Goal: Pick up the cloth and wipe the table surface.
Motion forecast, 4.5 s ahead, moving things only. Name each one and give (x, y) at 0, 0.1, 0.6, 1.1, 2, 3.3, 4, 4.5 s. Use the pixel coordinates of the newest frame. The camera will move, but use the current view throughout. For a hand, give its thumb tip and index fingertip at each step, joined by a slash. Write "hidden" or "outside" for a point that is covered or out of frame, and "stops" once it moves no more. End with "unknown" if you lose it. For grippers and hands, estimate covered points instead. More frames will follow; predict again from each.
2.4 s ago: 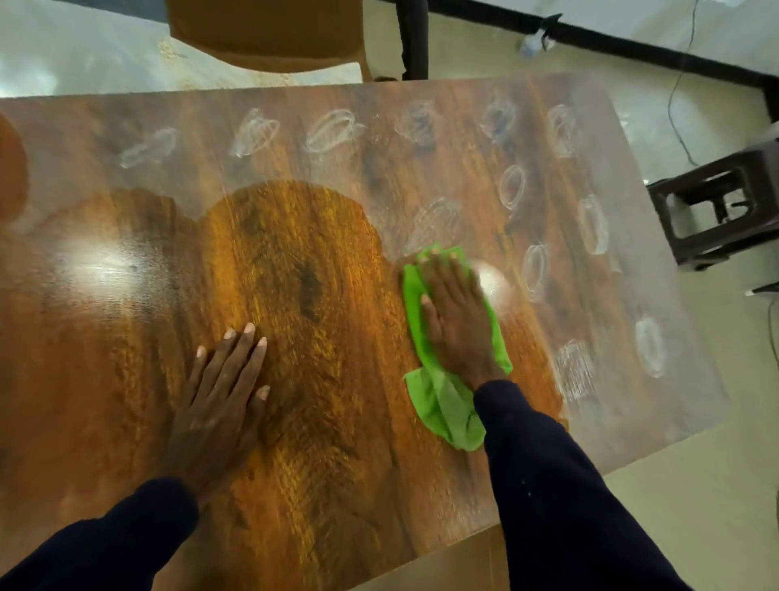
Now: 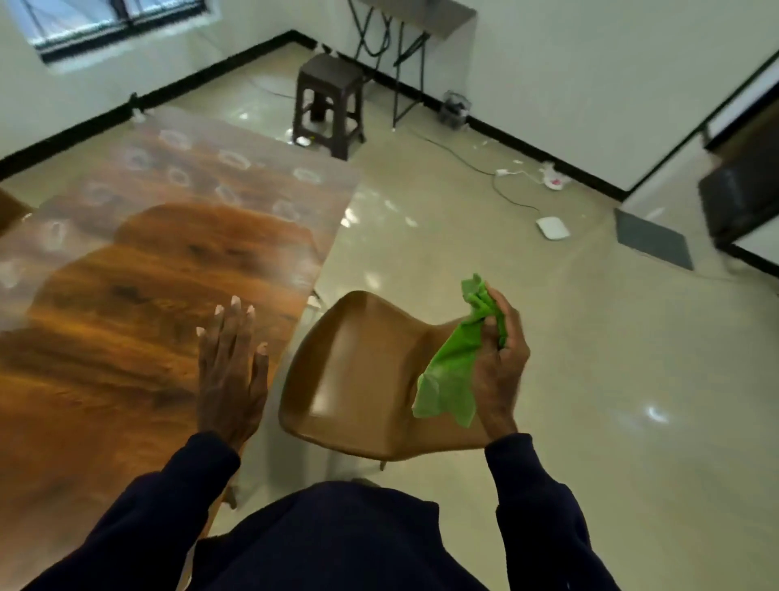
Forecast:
green cloth: (458, 356) (493, 363) (726, 414) outside (610, 184) (354, 153) (311, 195) (312, 198)
left hand: (259, 346)/(247, 308) (284, 340)/(274, 302) (536, 357)/(523, 322) (641, 334)/(637, 316) (538, 190)/(525, 182) (337, 203)/(317, 217) (311, 224)/(297, 240) (306, 236)/(291, 247)
right hand: (497, 316)/(498, 288) (536, 327)/(540, 300) (762, 396)/(768, 368) outside (607, 162)/(600, 149) (341, 135)/(327, 134) (296, 189)/(278, 192) (290, 196)/(271, 192)

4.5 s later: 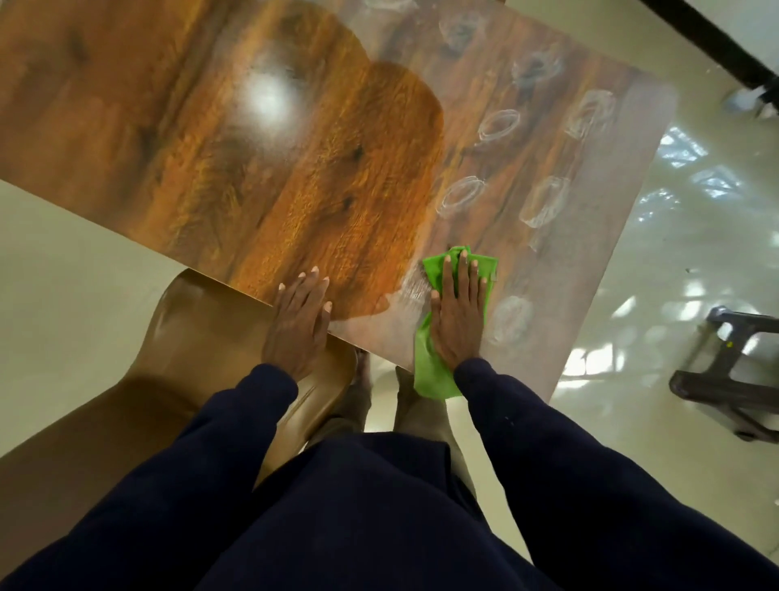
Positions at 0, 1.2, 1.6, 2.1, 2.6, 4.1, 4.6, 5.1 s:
green cloth: (441, 327) (393, 335) (348, 319) (435, 317) (475, 353) hidden hidden hidden
left hand: (322, 305)/(322, 282) (265, 328)/(266, 304) (269, 342)/(269, 320) (290, 330)/(292, 307) (342, 322)/(342, 297) unknown
right hand: (443, 290)/(455, 260) (379, 314)/(363, 288) (331, 330)/(313, 303) (423, 282)/(421, 255) (473, 327)/(472, 299) unknown

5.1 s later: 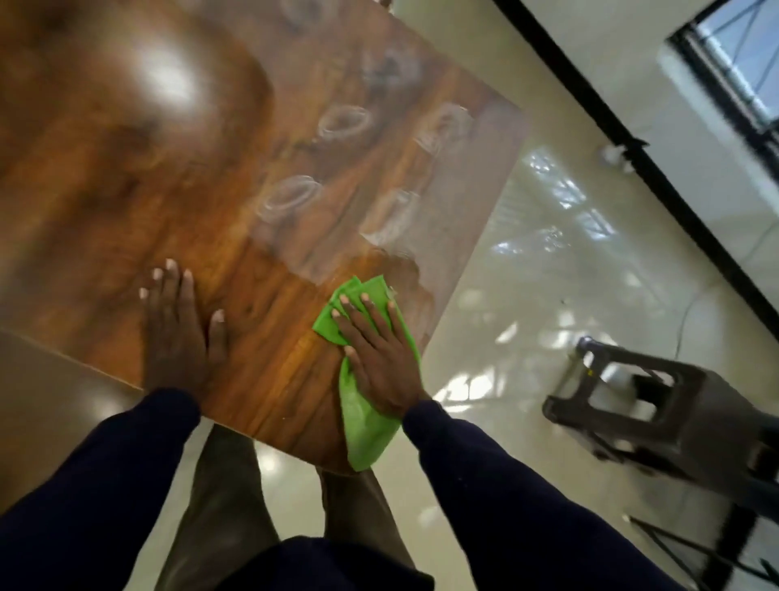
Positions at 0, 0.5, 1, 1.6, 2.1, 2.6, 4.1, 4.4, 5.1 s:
green cloth: hidden (343, 326) (305, 288) (274, 268) (373, 274) (414, 271) (329, 193) (359, 245) (406, 278)

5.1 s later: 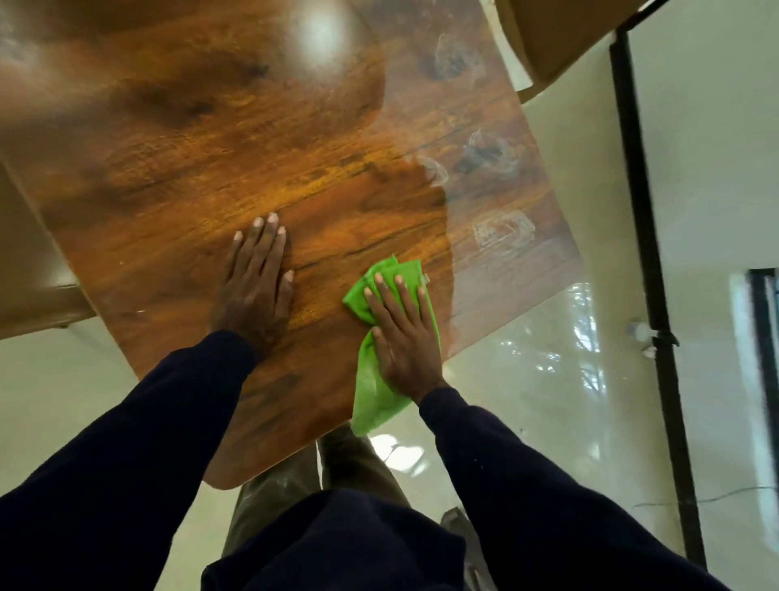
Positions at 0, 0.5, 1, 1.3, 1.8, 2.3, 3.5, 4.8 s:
green cloth: (385, 341) (424, 292) (478, 260) (425, 233) (415, 183) (459, 247) (503, 254) (503, 176)
left hand: (284, 269)/(274, 227) (296, 264)/(282, 225) (344, 228)/(329, 192) (343, 229)/(331, 190) (342, 228)/(329, 190) (343, 228)/(328, 189) (426, 217)/(413, 185) (430, 212)/(416, 178)
right hand: (378, 323)/(376, 286) (414, 268)/(421, 231) (473, 222)/(478, 188) (409, 214)/(406, 173) (403, 148)/(399, 107) (441, 216)/(428, 181) (495, 234)/(490, 200) (487, 148)/(481, 108)

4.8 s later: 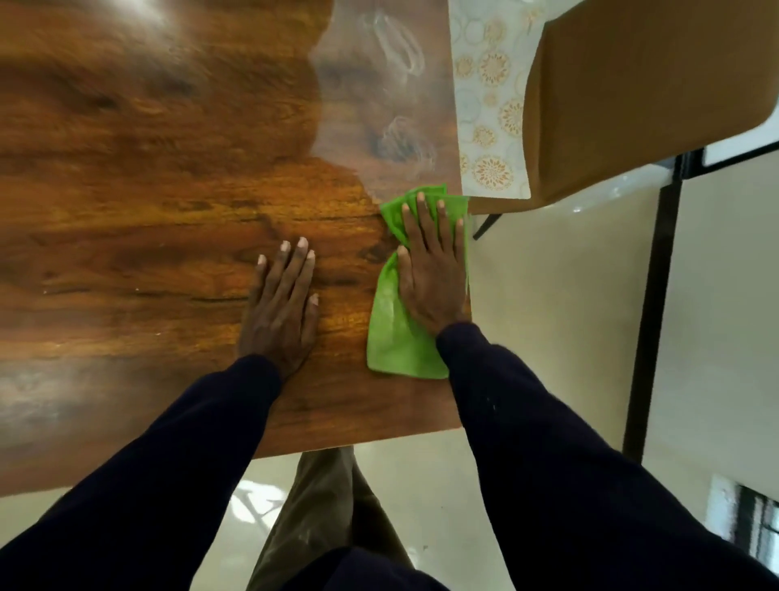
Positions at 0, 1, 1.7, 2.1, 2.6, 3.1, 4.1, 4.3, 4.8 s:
green cloth: (414, 284) (388, 267) (367, 176) (403, 131) (424, 176) (364, 94) (414, 65) outside outside
left hand: (307, 292)/(302, 251) (307, 286)/(298, 245) (294, 210)/(260, 187) (291, 210)/(257, 187) (294, 209)/(259, 188) (298, 205)/(263, 188) (294, 67)/(262, 44) (292, 35)/(261, 9) outside
right hand: (404, 248)/(411, 205) (359, 249)/(337, 210) (344, 172)/(310, 140) (370, 121)/(338, 94) (401, 168)/(371, 140) (331, 81)/(304, 46) (384, 53)/(352, 23) outside outside

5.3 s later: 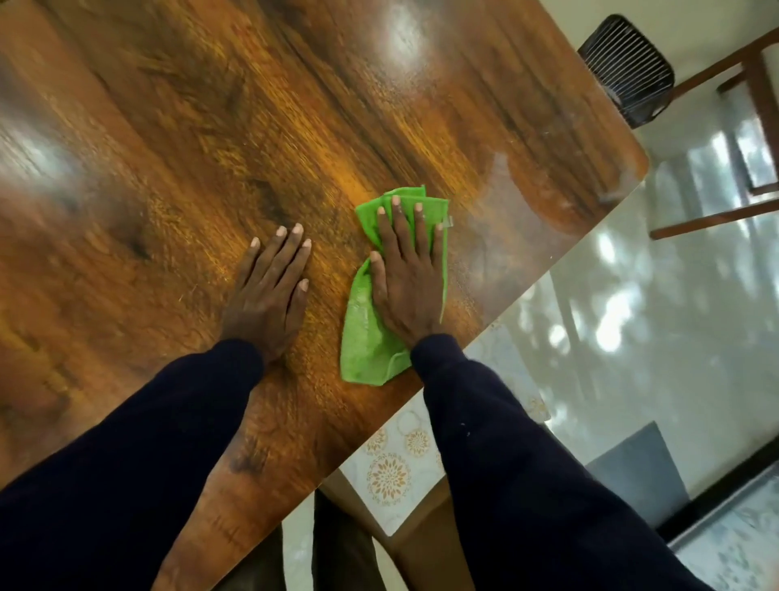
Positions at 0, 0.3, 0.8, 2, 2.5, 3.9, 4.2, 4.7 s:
green cloth: (389, 288) (386, 365) (366, 370) outside outside outside outside outside
left hand: (297, 277)/(298, 238) (299, 277)/(299, 238) (298, 277)/(295, 240) outside outside outside outside (740, 454)/(680, 410)
right hand: (375, 259)/(387, 218) (373, 338)/(377, 295) (352, 338)/(363, 295) outside outside outside outside outside

